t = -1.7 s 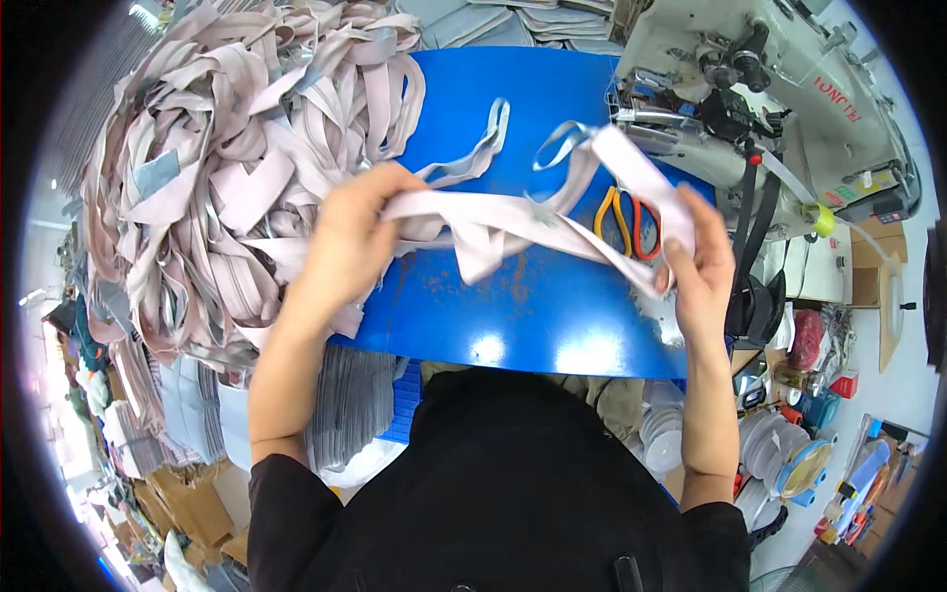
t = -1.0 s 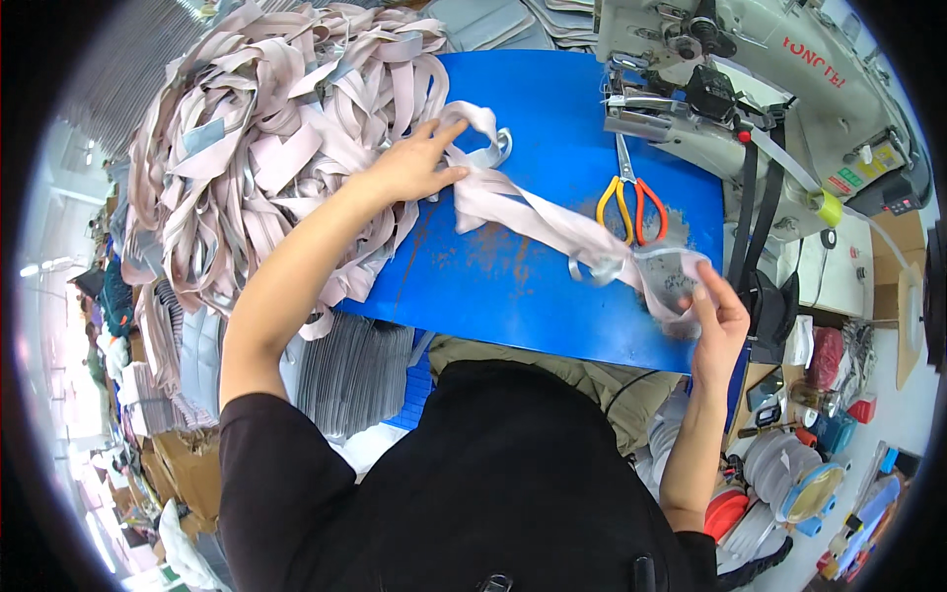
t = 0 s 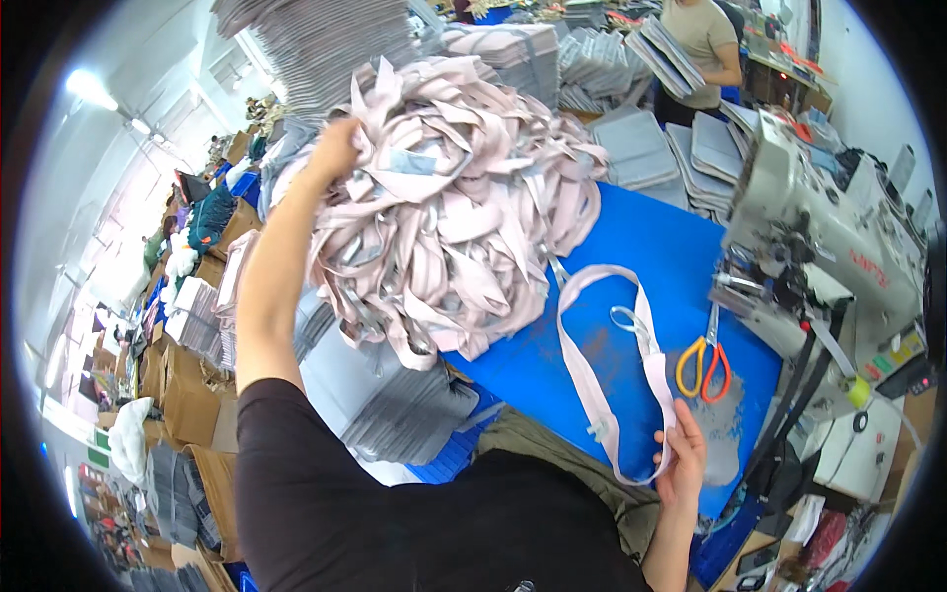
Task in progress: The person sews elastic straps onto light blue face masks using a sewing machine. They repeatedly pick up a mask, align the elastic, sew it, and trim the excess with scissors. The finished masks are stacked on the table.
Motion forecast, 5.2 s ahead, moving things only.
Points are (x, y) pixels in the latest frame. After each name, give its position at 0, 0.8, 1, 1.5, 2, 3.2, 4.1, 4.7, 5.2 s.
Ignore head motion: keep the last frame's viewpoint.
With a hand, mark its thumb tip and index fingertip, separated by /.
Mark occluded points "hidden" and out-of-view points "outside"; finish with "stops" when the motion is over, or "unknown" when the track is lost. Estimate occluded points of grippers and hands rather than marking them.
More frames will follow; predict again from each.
pink zipper strap loop: (621, 370) (608, 349) (614, 357) (634, 357) (661, 356) (670, 372) hidden hidden hidden
light blue mesh-pocket panel with pink back: hidden hidden hidden (551, 267) (627, 399) (618, 391) (643, 327) (654, 315) (655, 308)
left hand: (350, 143)/(359, 126) outside outside (618, 393)/(643, 368) (640, 359)/(639, 336) (624, 327)/(620, 312) (703, 251)/(706, 245) (719, 248)/(736, 244) (732, 239)/(752, 232)
right hand: (669, 432)/(677, 402) (660, 396)/(667, 367) (662, 404)/(670, 377) (680, 324)/(660, 311) (662, 397)/(661, 397) (662, 399)/(666, 397) (709, 316)/(696, 315) (721, 302)/(707, 301) (724, 298)/(712, 298)

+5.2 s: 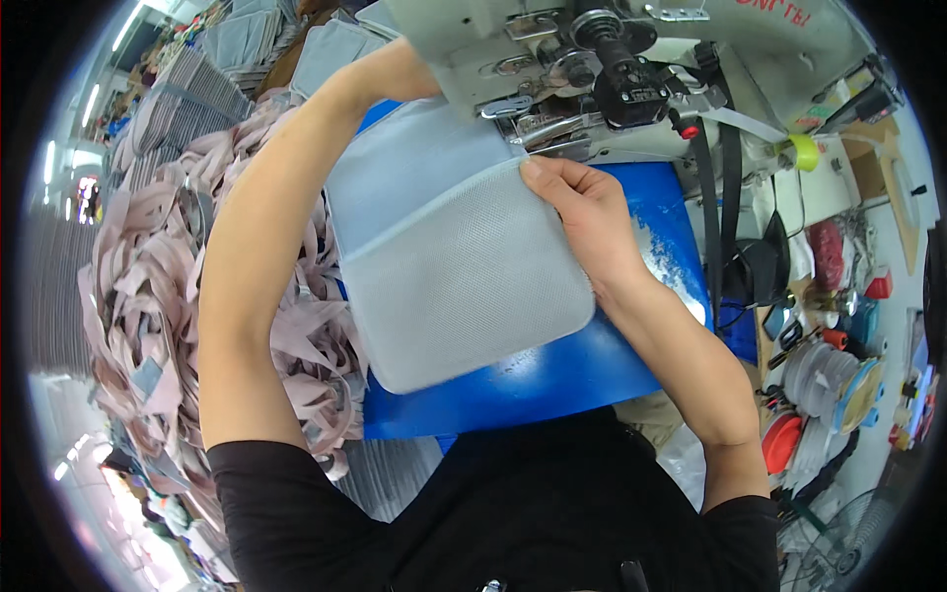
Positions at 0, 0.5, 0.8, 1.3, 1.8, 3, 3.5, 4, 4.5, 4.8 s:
pink zipper strap loop: hidden (551, 264) (552, 288) (513, 241) (527, 255) (555, 284) (550, 307) (506, 229) (519, 251) (534, 246)
light blue mesh-pocket panel with pink back: (456, 244) (450, 206) (442, 199) (390, 116) (362, 216) (461, 238) (422, 207) (415, 122) (375, 222) (507, 335)
left hand: (488, 78)/(509, 48) (448, 293)/(494, 237) (415, 284)/(509, 232) (395, 183)/(478, 150) (494, 212)/(507, 170) (414, 319)/(502, 270) (425, 291)/(510, 240) (400, 182)/(477, 146) (465, 215)/(489, 171) (529, 208)/(516, 171)
right hand: (528, 168)/(515, 173) (538, 199)/(512, 188) (539, 233)/(518, 201) (516, 182)/(500, 167) (521, 183)/(503, 166) (573, 293)/(560, 268) (548, 269)/(524, 251) (511, 178)/(493, 168) (512, 180)/(496, 173) (516, 194)/(497, 177)

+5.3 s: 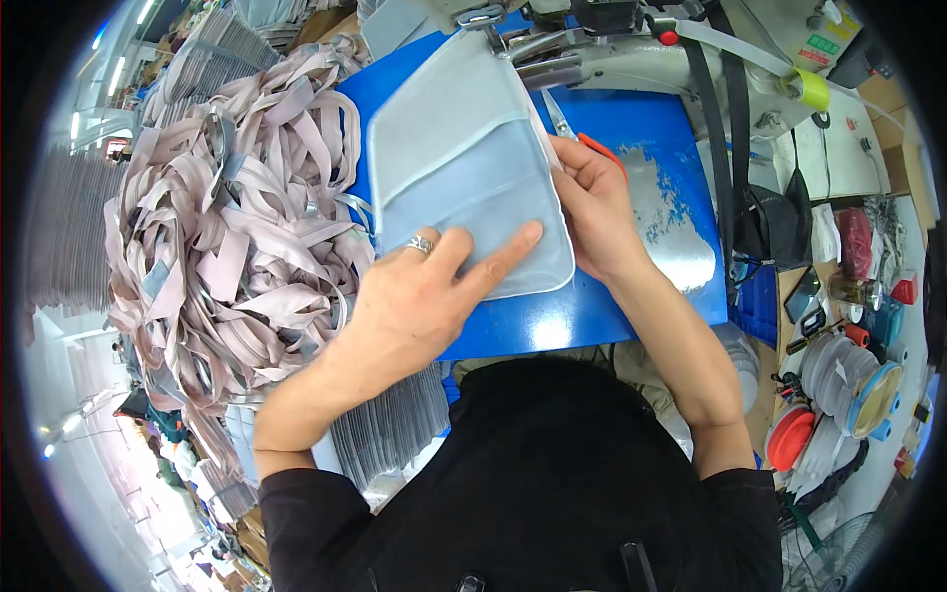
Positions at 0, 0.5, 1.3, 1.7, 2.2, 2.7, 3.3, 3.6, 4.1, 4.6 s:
pink zipper strap loop: (550, 152) (499, 202) (505, 170) (548, 202) (528, 160) (503, 191) (492, 161) (485, 144) (475, 118) (490, 118)
light blue mesh-pocket panel with pink back: (466, 170) (431, 104) (413, 51) (441, 146) (445, 124) (454, 112) (445, 117) (423, 75) (435, 62) (403, 156)
left hand: (462, 283)/(529, 232) (417, 175)/(505, 126) (439, 100)/(483, 65) (498, 110)/(497, 83) (478, 214)/(497, 146) (455, 172)/(476, 124) (510, 185)/(535, 152) (487, 124)/(514, 93) (439, 119)/(475, 65) (439, 100)/(486, 73)
right hand: (539, 161)/(517, 145) (523, 133)/(506, 110) (507, 95)/(496, 86) (511, 100)/(501, 91) (532, 201)/(521, 154) (514, 145)/(525, 134) (534, 169)/(521, 150) (510, 102)/(502, 93) (498, 76)/(505, 77) (507, 101)/(506, 94)

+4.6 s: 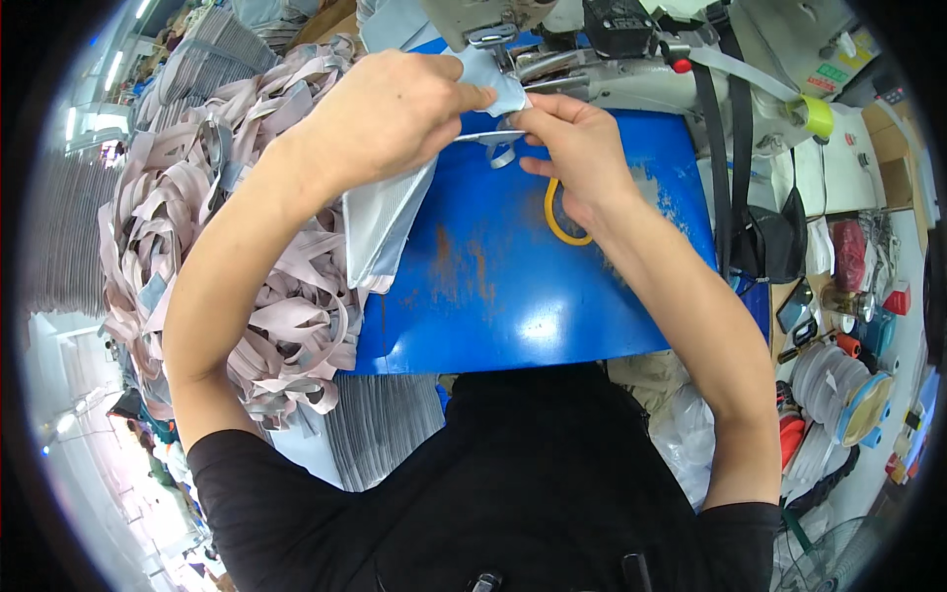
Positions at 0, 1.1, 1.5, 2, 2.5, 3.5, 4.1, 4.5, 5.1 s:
pink zipper strap loop: (496, 133) (586, 289) hidden hidden hidden (468, 248) (446, 175) (438, 201) (428, 238)
light blue mesh-pocket panel with pink back: (407, 170) (502, 217) (509, 217) (488, 190) (454, 183) (413, 140) (411, 89) (397, 113) (397, 176)
scissors with yellow and red handles: (567, 207) (567, 207) (567, 207) (567, 207) (567, 207) (567, 207) (567, 207) (567, 207) (558, 187)
left hand: (445, 114)/(494, 89) (518, 109)/(505, 100) (498, 160)/(526, 115) (471, 135)/(488, 92) (369, 203)/(349, 163) (333, 134)/(314, 98) (342, 95)/(353, 82) (375, 152)/(355, 129) (380, 212)/(364, 197)
right hand: (514, 117)/(511, 108) (524, 108)/(511, 110) (539, 142)/(518, 128) (526, 105)/(503, 103) (668, 66)/(620, 77) (536, 135)/(515, 119) unknown

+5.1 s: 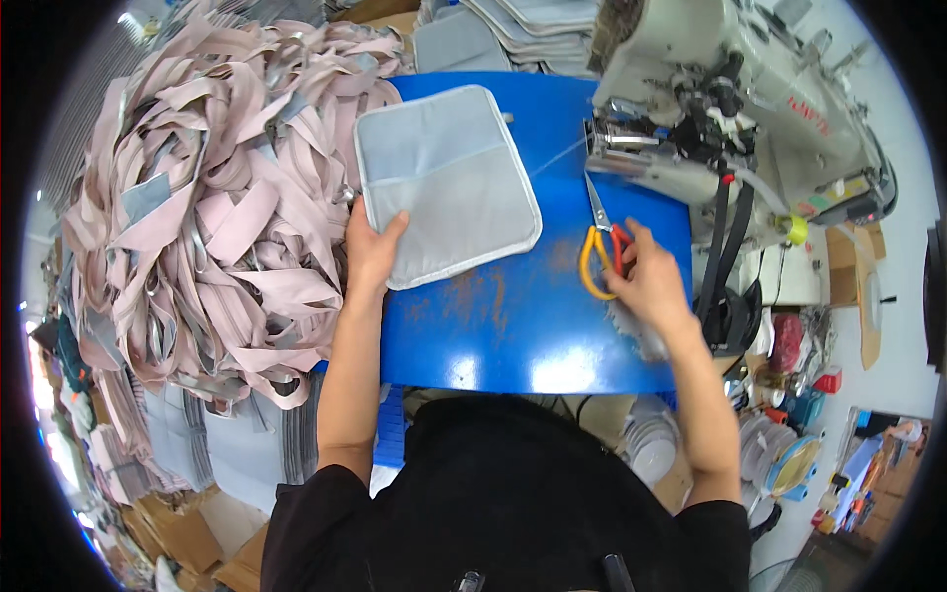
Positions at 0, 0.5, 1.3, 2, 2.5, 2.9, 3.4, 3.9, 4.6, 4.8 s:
pink zipper strap loop: (467, 252) (450, 278) (502, 370) (478, 387) (546, 374) (546, 374) (497, 249) (491, 265) (479, 299) (473, 313)
light blue mesh-pocket panel with pink back: (447, 184) (458, 188) (480, 328) (439, 347) (492, 316) (492, 316) (527, 261) (515, 265) (490, 272) (481, 275)
plain light blue fabric panel: hidden hidden (252, 453) (241, 451) (405, 457) (504, 394) (474, 347) stops
scissors with yellow and red handles: (605, 240) (586, 229) (628, 309) stops
left hand: (405, 214)/(389, 193) (406, 205)/(392, 184) (376, 423)/(367, 410) (251, 486)/(241, 438) (388, 372)/(377, 320) (433, 317)/(421, 338) (402, 254)/(401, 252) (408, 248)/(402, 253) (412, 257)/(397, 247) (405, 268)/(408, 254)
right hand: (613, 277)/(630, 229) (564, 256)/(584, 215) (592, 288)/(577, 261) (500, 336)/(476, 307) (441, 417)/(413, 371) (533, 331)/(544, 345) (576, 242)/(587, 241) (509, 293)/(523, 296) (539, 274)/(541, 261) (552, 304)/(550, 287)

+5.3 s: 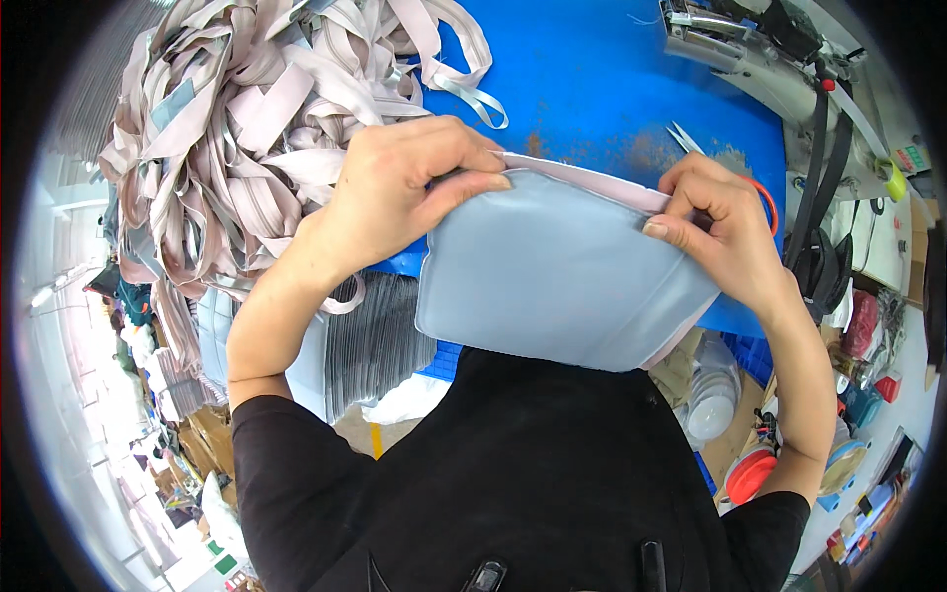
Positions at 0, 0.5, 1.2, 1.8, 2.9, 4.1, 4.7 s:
pink zipper strap loop: (592, 181) (614, 201) (603, 217) (771, 69) hidden (745, 78) hidden
light blue mesh-pocket panel with pink back: (592, 178) (612, 199) (596, 211) hidden hidden (680, 106) hidden
plain light blue fabric panel: (555, 269) (579, 272) (573, 281) (598, 187) (579, 92) (648, 8) outside
left hand: (492, 182)/(489, 169) (515, 208)/(511, 186) (515, 228)/(500, 207) (548, 7)/outside outside (642, 89)/(656, 63) (667, 80)/(685, 77)
right hand: (648, 233)/(679, 228) (671, 252)/(706, 246) (670, 264)/(707, 268) (695, 190)/(686, 171) (687, 72)/(665, 77) (667, 83)/(674, 70) (675, 76)/(660, 65)

